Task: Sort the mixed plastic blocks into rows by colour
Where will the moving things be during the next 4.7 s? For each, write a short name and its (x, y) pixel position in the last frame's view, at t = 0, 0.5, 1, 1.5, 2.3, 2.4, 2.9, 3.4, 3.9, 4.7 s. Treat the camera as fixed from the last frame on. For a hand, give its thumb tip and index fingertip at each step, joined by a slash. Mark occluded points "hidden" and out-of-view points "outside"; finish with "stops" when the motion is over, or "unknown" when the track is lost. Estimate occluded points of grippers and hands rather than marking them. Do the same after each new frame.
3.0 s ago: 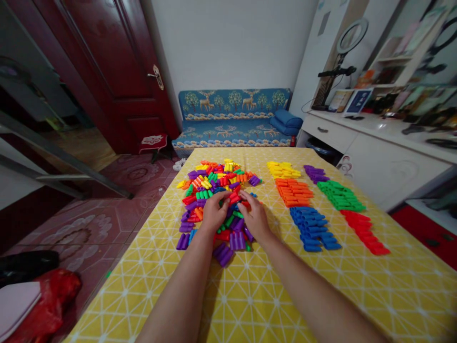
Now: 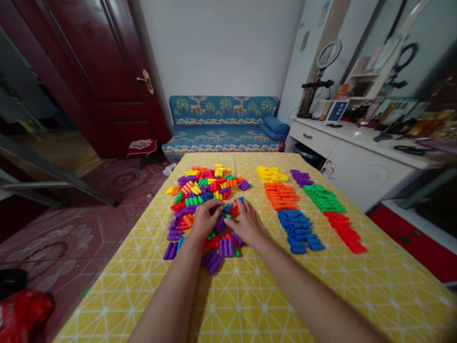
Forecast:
purple plastic block: hidden hidden (220, 203) (223, 203) (230, 211) (230, 209) (305, 170) (305, 173) hidden hidden
left hand: (223, 206)/(225, 205) (219, 211)/(224, 198) (217, 206)/(221, 200) (222, 204)/(224, 206) (229, 206)/(227, 214) (227, 205)/(226, 215) (226, 204)/(226, 213) (226, 203)/(226, 214) (223, 203)/(223, 212) (223, 208)/(226, 202)
right hand: (226, 221)/(233, 201) (228, 211)/(230, 201) (231, 205)/(231, 202) (233, 205)/(236, 193) (230, 214)/(223, 201) (231, 214)/(225, 200) (303, 174)/(301, 169) (304, 173)/(301, 172) (287, 170)/(284, 166) (228, 209)/(228, 201)

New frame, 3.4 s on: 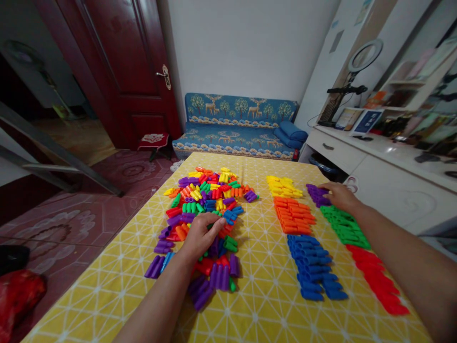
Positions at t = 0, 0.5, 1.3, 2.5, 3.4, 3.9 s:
blue plastic block: (231, 216) (231, 216) (230, 224) (341, 286) hidden hidden
left hand: (225, 219)/(224, 230) (222, 217)/(221, 227) (222, 223)/(227, 216) (222, 220)/(223, 218) stops
right hand: (323, 191)/(319, 189) (303, 186)/(299, 180) (227, 224)/(229, 215) (337, 291)/(336, 275) (299, 275)/(319, 244) (323, 243)/(341, 219)

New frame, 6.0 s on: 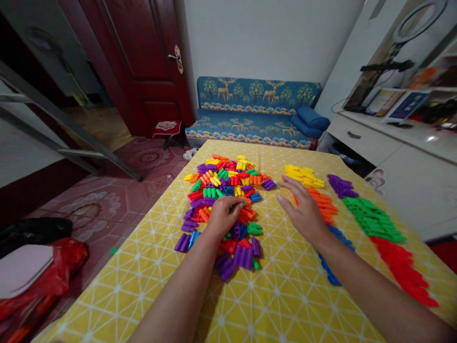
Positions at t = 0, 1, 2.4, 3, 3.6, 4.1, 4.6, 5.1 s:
heap of mixed plastic blocks: (224, 204) hidden (222, 211) (226, 210) (223, 209) (221, 213) (234, 207) (234, 216)
right hand: (279, 195)/(277, 184) (263, 207)/(261, 202) (269, 205)/(263, 201) stops

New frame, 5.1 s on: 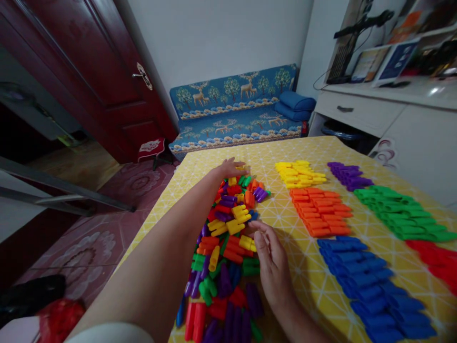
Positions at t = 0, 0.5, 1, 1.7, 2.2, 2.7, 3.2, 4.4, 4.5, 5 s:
heap of mixed plastic blocks: (227, 243) (216, 248) (217, 247) (217, 245) (212, 245) stops
purple plastic block: hidden hidden (224, 244) (223, 245) (230, 261) (231, 269) (240, 254) (345, 163) stops
left hand: (247, 175)/(245, 167) (240, 188)/(242, 185) (196, 278)/(199, 246) (231, 255)/(225, 228) (218, 255)/(233, 245) (222, 258)/(232, 255) (237, 269)/(236, 249) (225, 256)/(232, 247) stops
right hand: (258, 233)/(252, 225) (262, 228)/(255, 221) (262, 229)/(254, 223) (243, 244)/(241, 232) (238, 260)/(233, 241) (227, 271)/(228, 249) (241, 260)/(243, 242) (344, 168)/(344, 164) (343, 168)/(342, 163) (350, 166)/(342, 162)

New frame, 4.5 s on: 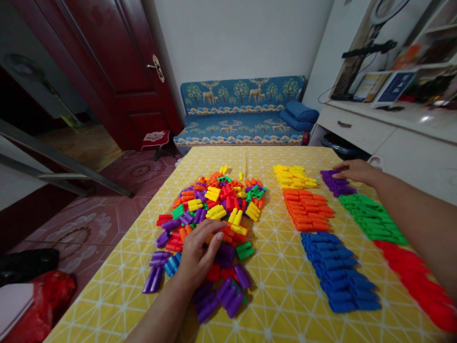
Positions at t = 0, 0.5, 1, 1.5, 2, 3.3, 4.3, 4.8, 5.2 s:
green plastic block: (255, 192) (255, 192) (255, 192) (252, 194) (227, 219) (227, 221) (237, 211) (386, 192) (391, 208)
left hand: (221, 233)/(228, 227) (221, 233)/(228, 227) (224, 236)/(231, 234) (218, 231)/(222, 220) (220, 234)/(218, 210) (211, 237)/(228, 231) (208, 233)/(223, 224) stops
right hand: (333, 176)/(333, 172) (339, 175)/(332, 171) (278, 191)/(271, 186) (243, 189)/(244, 188) (226, 224)/(227, 205) (230, 232)/(228, 213) (237, 221)/(245, 203) (375, 201)/(382, 184) (391, 213)/(388, 200)

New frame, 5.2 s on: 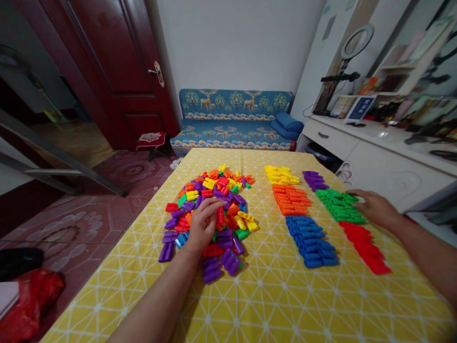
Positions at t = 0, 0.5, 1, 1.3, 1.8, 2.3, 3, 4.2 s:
red plastic block: (221, 217) (221, 217) (221, 217) (221, 217) (221, 217) (224, 218) (234, 221) (303, 231)
left hand: (216, 210)/(228, 204) (216, 211)/(228, 204) (215, 210)/(227, 204) (215, 210)/(227, 204) (218, 210)/(226, 202) (224, 217)/(229, 209) (230, 224)/(240, 218) (227, 217)/(230, 214)
right hand: (352, 202)/(349, 192) (354, 200)/(342, 194) (320, 192)/(315, 191) (322, 192)/(317, 193) (285, 193)/(280, 189) (231, 219)/(231, 210) (235, 223)/(237, 210) (303, 237)/(301, 222)

